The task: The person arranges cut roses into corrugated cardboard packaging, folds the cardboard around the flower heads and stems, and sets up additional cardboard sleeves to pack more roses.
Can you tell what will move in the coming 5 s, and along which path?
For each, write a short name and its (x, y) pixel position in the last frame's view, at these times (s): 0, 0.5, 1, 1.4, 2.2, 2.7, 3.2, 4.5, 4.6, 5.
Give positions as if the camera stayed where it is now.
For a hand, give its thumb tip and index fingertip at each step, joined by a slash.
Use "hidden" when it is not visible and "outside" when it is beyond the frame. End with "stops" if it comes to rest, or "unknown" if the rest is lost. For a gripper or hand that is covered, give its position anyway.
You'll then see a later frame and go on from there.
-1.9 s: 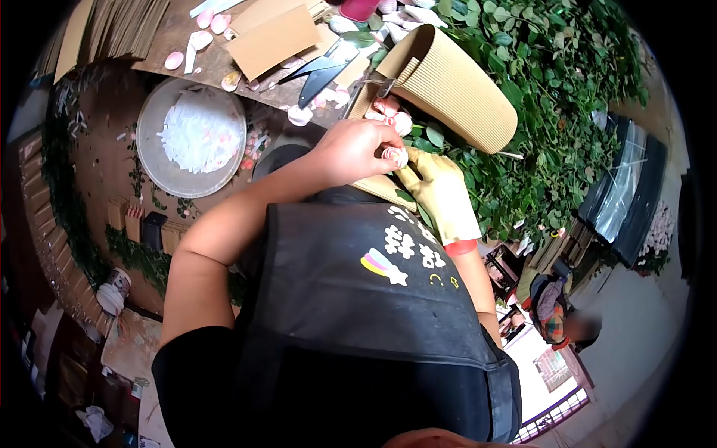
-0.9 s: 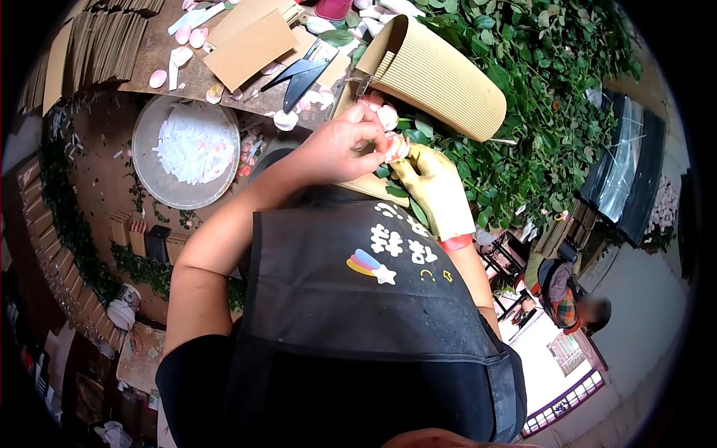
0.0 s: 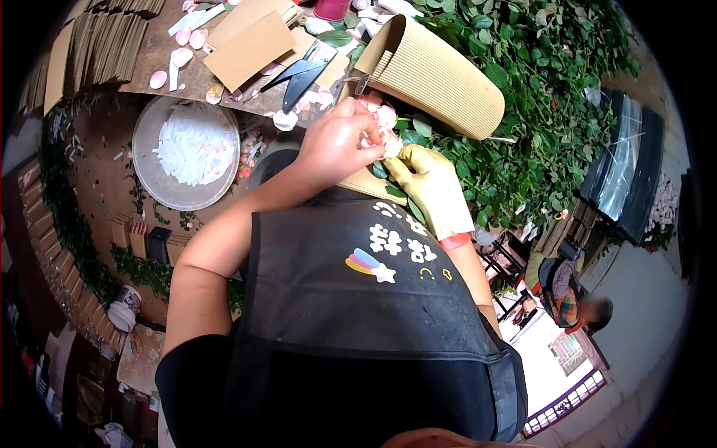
pink rose with leafy stem: (401, 153) (399, 155) (396, 153) (372, 145) stops
left hand: (379, 152)/(372, 142) (381, 153)/(366, 145) (373, 151)/(358, 144) (298, 123)/(302, 113) (346, 159)/(344, 118) (354, 151)/(349, 125) (355, 144)/(348, 99) (371, 118)/(360, 95) (372, 120)/(361, 99) (366, 120)/(355, 103)
right hand: (390, 161)/(400, 166) (388, 161)/(401, 165) (389, 161)/(389, 159) (385, 166)/(387, 169) (382, 147)/(392, 143) (378, 154)/(381, 150) (378, 135)/(380, 129) (398, 128)/(393, 110) (397, 125)/(392, 107) (395, 125)/(384, 99)

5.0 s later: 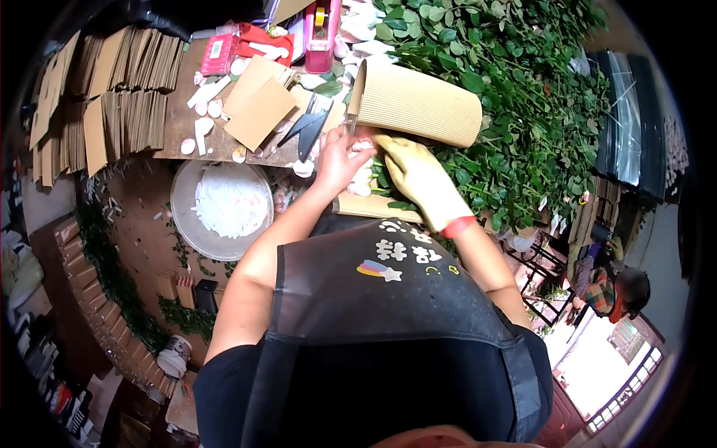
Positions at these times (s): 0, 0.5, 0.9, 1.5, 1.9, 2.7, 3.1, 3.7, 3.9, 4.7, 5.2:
corrugated cardboard wrap: (412, 112) (430, 105) (399, 193) (405, 166) (413, 155) (432, 157) (424, 154) stops
small flat cardboard piece: (260, 113) (260, 113) (260, 113) (260, 113) (260, 113) (318, 48) (387, 167) (377, 180) (379, 171) stops
small flat cardboard piece: hidden hidden hidden hidden hidden (285, 108) (305, 122) stops
left hand: (371, 155)/(359, 142) (366, 153)/(357, 140) (339, 154)/(338, 146) (384, 191)/(403, 156) (381, 177)/(402, 156) (385, 194)/(394, 158) (372, 184)/(377, 165) (369, 192)/(384, 145) (366, 192)/(382, 145) (369, 179)/(386, 158) (372, 176)/(388, 158)
right hand: (391, 154)/(377, 134) (507, 133)/(504, 115) (411, 190)/(403, 157) (386, 219)/(380, 198) (277, 140)/(269, 123) (340, 67)/(352, 61) (397, 175)/(402, 185) (386, 180)/(394, 186) (382, 188)/(393, 190) (483, 49)/(481, 46) (514, 65)/(513, 58)

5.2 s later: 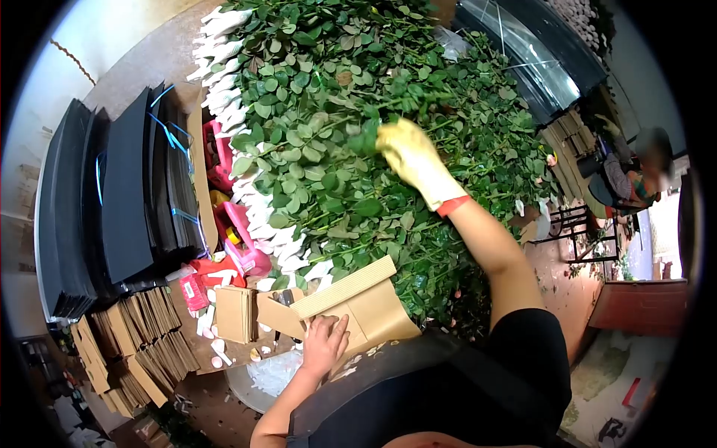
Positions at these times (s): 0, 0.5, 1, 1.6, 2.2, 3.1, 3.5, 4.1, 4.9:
leafy long-stemmed rose: hidden hidden hidden hidden hidden hidden hidden (377, 202) (411, 214)
right hand: (387, 152)/(382, 146) (354, 131)/(344, 123) (411, 232)/(391, 215) (350, 117)/(346, 105) (399, 168)/(386, 166) (428, 190)/(423, 178) (444, 192)/(442, 191) (409, 213)/(410, 206) (451, 215)/(452, 212)

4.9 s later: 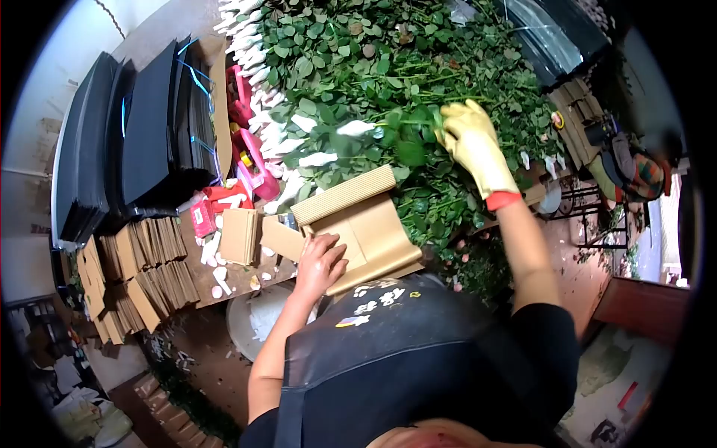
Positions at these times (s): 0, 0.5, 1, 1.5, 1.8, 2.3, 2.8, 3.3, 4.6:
leafy long-stemmed rose: (409, 127) (368, 240) (385, 254) stops
leafy long-stemmed rose: (370, 155) (370, 155) (370, 155) (380, 148) (389, 230) (384, 237) stops
leafy long-stemmed rose: hidden hidden hidden hidden hidden (431, 211) (392, 224) stops
left hand: (344, 260)/(342, 246) (352, 269)/(321, 224) (352, 273)/(345, 257) (350, 273)/(348, 250) (351, 272)/(322, 223) (351, 273)/(344, 247) (344, 258)/(332, 235) (347, 256)/(341, 236) (342, 244)/(338, 239)
right hand: (448, 132)/(449, 130) (424, 226)/(428, 226) (427, 194)/(423, 176) (453, 133)/(437, 123) (447, 195)/(442, 197) (480, 191)/(464, 179) (442, 195)/(429, 194) (364, 92)/(359, 75) (421, 109)/(413, 103)

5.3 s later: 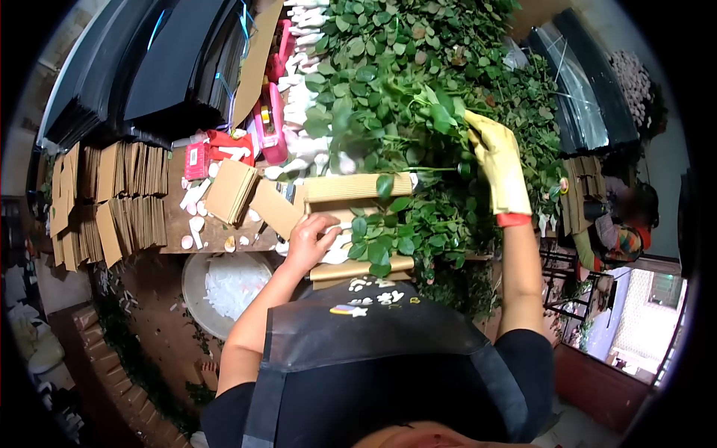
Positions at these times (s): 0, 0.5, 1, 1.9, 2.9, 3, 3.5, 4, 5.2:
leafy long-stemmed rose: (417, 125) (426, 104) (552, 110) (368, 146) (371, 206) stops
leafy long-stemmed rose: hidden hidden hidden hidden (393, 160) (384, 206) (373, 211) (357, 203) (362, 205)
left hand: (337, 233)/(335, 226) (336, 233)/(335, 228) (338, 231)/(336, 225) (339, 234)/(335, 220) (337, 230)/(328, 205) (336, 239)/(328, 216) (335, 230)/(324, 205) (336, 216)/(325, 214) (315, 212)/(318, 222)
right hand: (475, 133)/(466, 117) (474, 104)/(463, 84) (576, 161)/(574, 137) (464, 145)/(448, 130) (478, 165)/(470, 148) (484, 187)/(468, 171) (393, 230)/(388, 210) (355, 208)/(363, 200) (353, 213)/(366, 208)

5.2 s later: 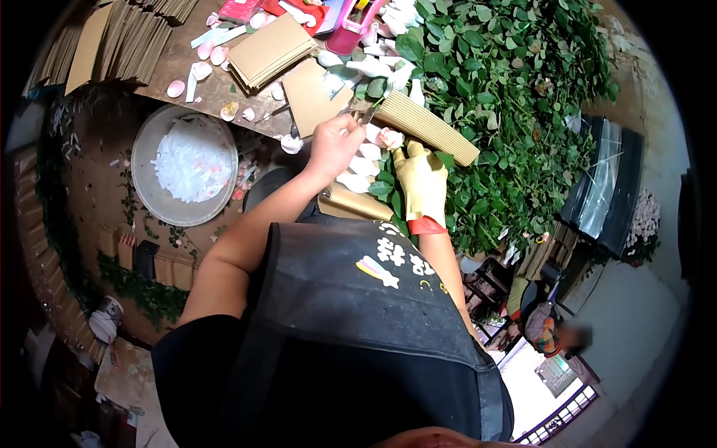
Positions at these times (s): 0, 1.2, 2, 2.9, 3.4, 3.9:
white mesh bud sleeves: hidden (327, 163) (314, 197) (312, 208) (158, 168) hidden
left hand: (364, 127)/(359, 138) (346, 125)/(340, 134) (348, 157)/(340, 166) (347, 175)/(340, 185) (229, 152)/(224, 145) (366, 157)/(356, 147)
right hand: (397, 150)/(410, 153) (389, 156)/(406, 150) (380, 176)/(385, 173) (377, 191)/(378, 190) (392, 181)/(397, 178) (377, 163)/(386, 157)

